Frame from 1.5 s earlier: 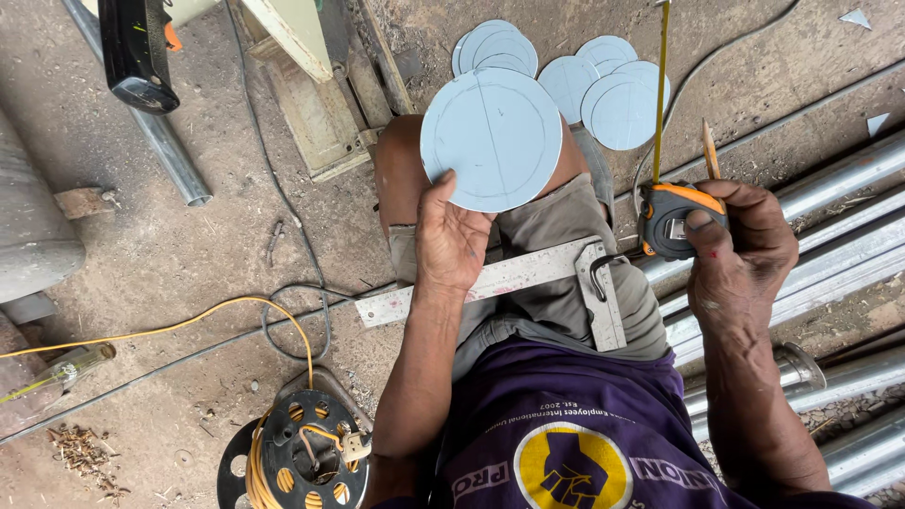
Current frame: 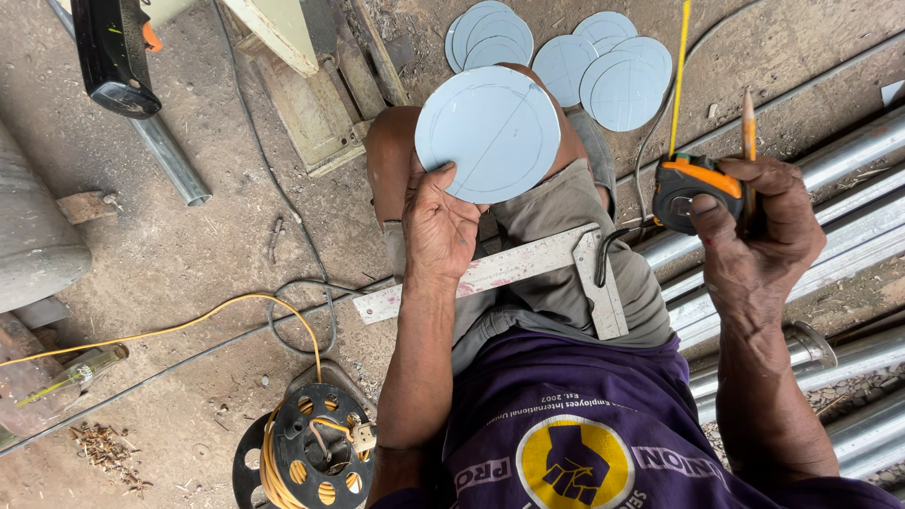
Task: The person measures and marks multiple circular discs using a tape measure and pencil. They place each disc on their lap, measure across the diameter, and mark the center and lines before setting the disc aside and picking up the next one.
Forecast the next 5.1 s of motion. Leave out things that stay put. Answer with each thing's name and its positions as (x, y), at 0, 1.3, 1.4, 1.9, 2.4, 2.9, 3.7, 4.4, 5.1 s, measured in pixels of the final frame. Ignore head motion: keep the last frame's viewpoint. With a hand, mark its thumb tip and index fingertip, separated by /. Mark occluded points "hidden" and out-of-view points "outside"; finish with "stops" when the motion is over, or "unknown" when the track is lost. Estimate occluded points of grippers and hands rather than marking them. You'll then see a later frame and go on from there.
light blue disc: (488, 134) (507, 137) (509, 137) (504, 138) stops
orange and black tape measure: (697, 195) (574, 213) (573, 211) (569, 205) (569, 208) (569, 207) (571, 217) (566, 215) (564, 227)
orange pencil: (748, 134) (581, 189) (579, 187) (577, 187) (577, 189) (579, 188) (596, 187) (593, 183) (599, 193)
left hand: (449, 166)/(440, 129) (485, 161)/(469, 134) (484, 159)/(470, 133) (497, 171)/(483, 162) (498, 169)/(481, 150) (510, 173)/(482, 151) (507, 168)/(475, 146) stops
right hand: (703, 208)/(728, 184) (570, 248)/(579, 203) (570, 248)/(579, 203) (569, 242)/(577, 202) (569, 245)/(576, 202) (571, 242)/(579, 201) (571, 252)/(590, 201) (568, 251)/(586, 198) (555, 274)/(588, 203)

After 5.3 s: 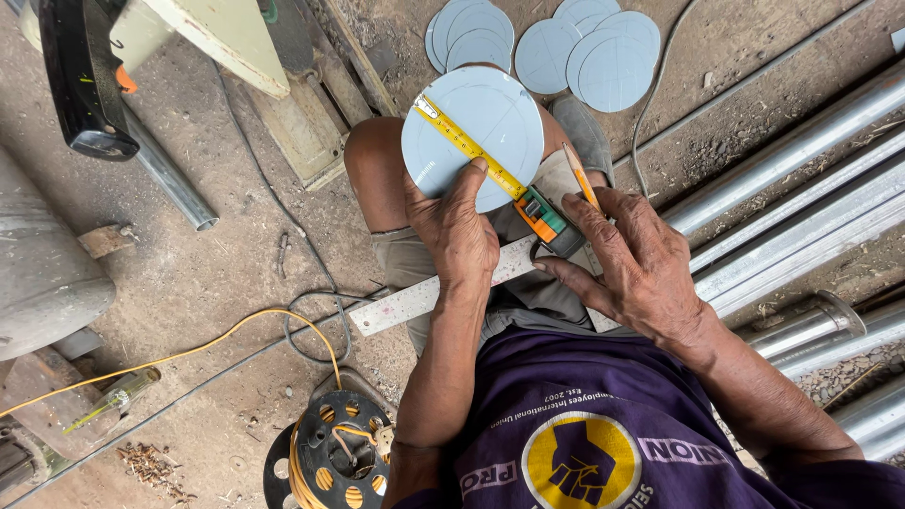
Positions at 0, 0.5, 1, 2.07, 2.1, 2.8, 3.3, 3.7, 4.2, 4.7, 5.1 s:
orange and black tape measure: (547, 223) (549, 220) (540, 217) (551, 225) (550, 224) (536, 205) (559, 207) (528, 226) (568, 214) (655, 159) (675, 140)
orange pencil: (580, 178) (605, 161) (531, 159) (468, 119) (467, 119) (520, 105) (564, 93) (552, 146) (597, 144) (654, 73) (693, 63)
left hand: (480, 163)/(441, 143) (482, 162)/(449, 141) (484, 165)/(454, 148) (487, 168)/(456, 150) (487, 168)/(455, 150) (483, 164)/(453, 150) (478, 161)/(445, 145) (464, 156)/(432, 145) (413, 162)/(420, 138) (388, 179)/(419, 145) (386, 168)/(421, 131)
right hand: (545, 269)/(571, 193) (555, 259)/(588, 184) (551, 202)/(557, 192) (501, 176)/(498, 150) (497, 173)/(495, 147) (550, 228)/(557, 212) (581, 178)/(589, 152) (509, 275)/(547, 181) (582, 229)/(592, 168) (699, 136)/(674, 111) (724, 124)/(700, 103)

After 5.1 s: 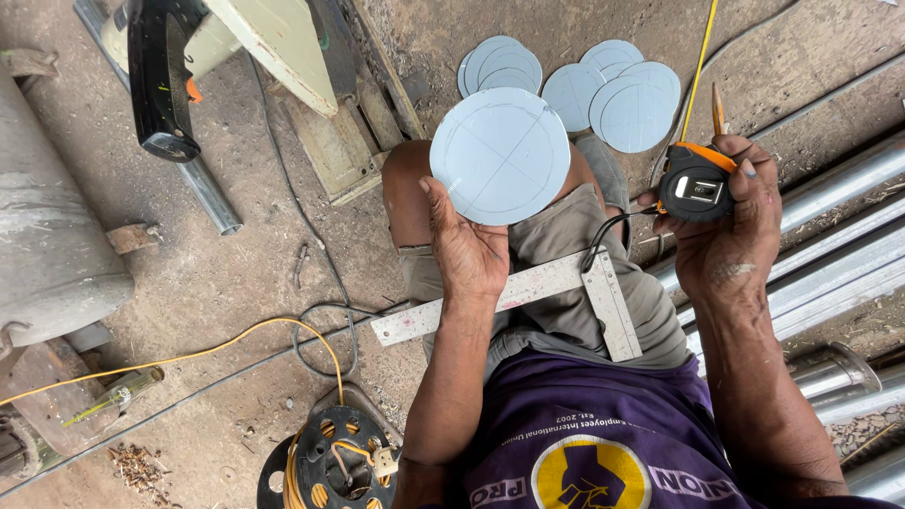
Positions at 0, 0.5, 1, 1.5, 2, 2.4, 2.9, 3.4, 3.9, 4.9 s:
light blue disc: (499, 156) (514, 145) (568, 6) (577, 75) (609, 85) stops
light blue disc: (508, 79) (508, 79) (508, 79) (508, 79) (511, 83) (506, 95) (512, 11) (510, 55) (516, 184) (506, 187)
orange and black tape measure: (697, 182) (722, 187) (774, 189) (722, 196) (686, 161) (675, 161) (699, 177) (690, 218) (607, 280) (588, 268)
orange pencil: (717, 113) (752, 119) (816, 129) (753, 147) (711, 120) (699, 120) (730, 123) (723, 130) (604, 213) (587, 205)
left hand: (422, 188)/(455, 158) (458, 162)/(472, 141) outside (556, 40)/(542, 16) (519, 91)/(516, 27) (503, 103)/(508, 50) outside (425, 79)/(459, 62) (467, 205)/(475, 180) (471, 220)/(470, 190)
right hand: (746, 170)/(722, 150) (764, 170)/(748, 154) (824, 176)/(809, 158) (757, 183)/(750, 172) (716, 145)/(708, 143) (705, 145)/(697, 145) (731, 164)/(727, 151) (679, 235)/(718, 182) (588, 298)/(608, 252) (567, 288)/(588, 243)

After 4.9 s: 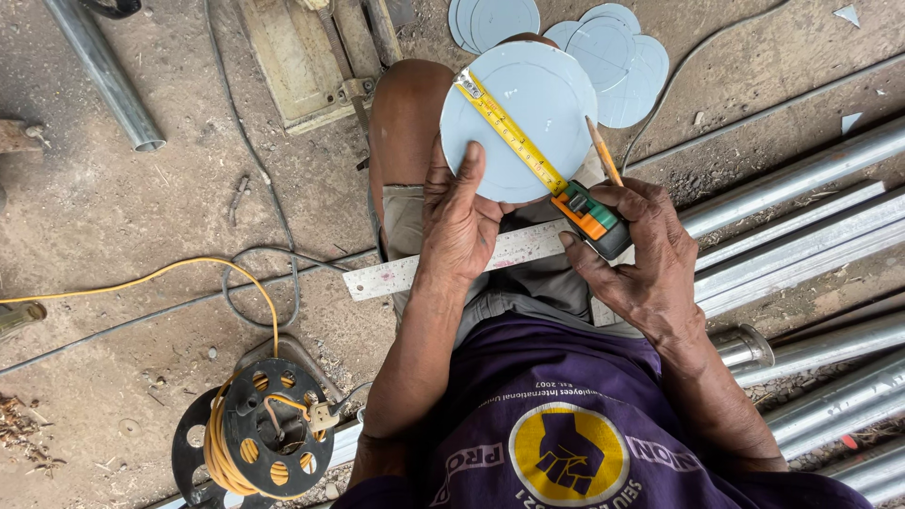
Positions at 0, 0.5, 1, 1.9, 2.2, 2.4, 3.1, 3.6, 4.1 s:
light blue disc: (519, 122) (520, 124) (520, 128) (518, 132) (512, 133) (515, 126) (517, 94) stops
orange and black tape measure: (593, 219) (592, 219) (594, 219) (589, 220) (585, 221) (586, 216) (582, 193) stops
orange pencil: (604, 153) (603, 154) (609, 155) (603, 161) (602, 164) (605, 156) (625, 141) stops
left hand: (476, 154)/(476, 121) (509, 169)/(490, 140) (515, 174)/(493, 132) (526, 184)/(505, 158) (531, 183)/(501, 149) (541, 173)/(502, 135) (537, 138)/(497, 101) (535, 141)/(499, 111) (534, 141)/(498, 111)
right hand: (565, 239)/(599, 193) (562, 236)/(600, 191) (570, 230)/(604, 192) (565, 232)/(602, 193) (564, 235)/(600, 196) (563, 229)/(601, 189) (562, 217)/(608, 174) (559, 220)/(606, 175) (569, 217)/(610, 178)

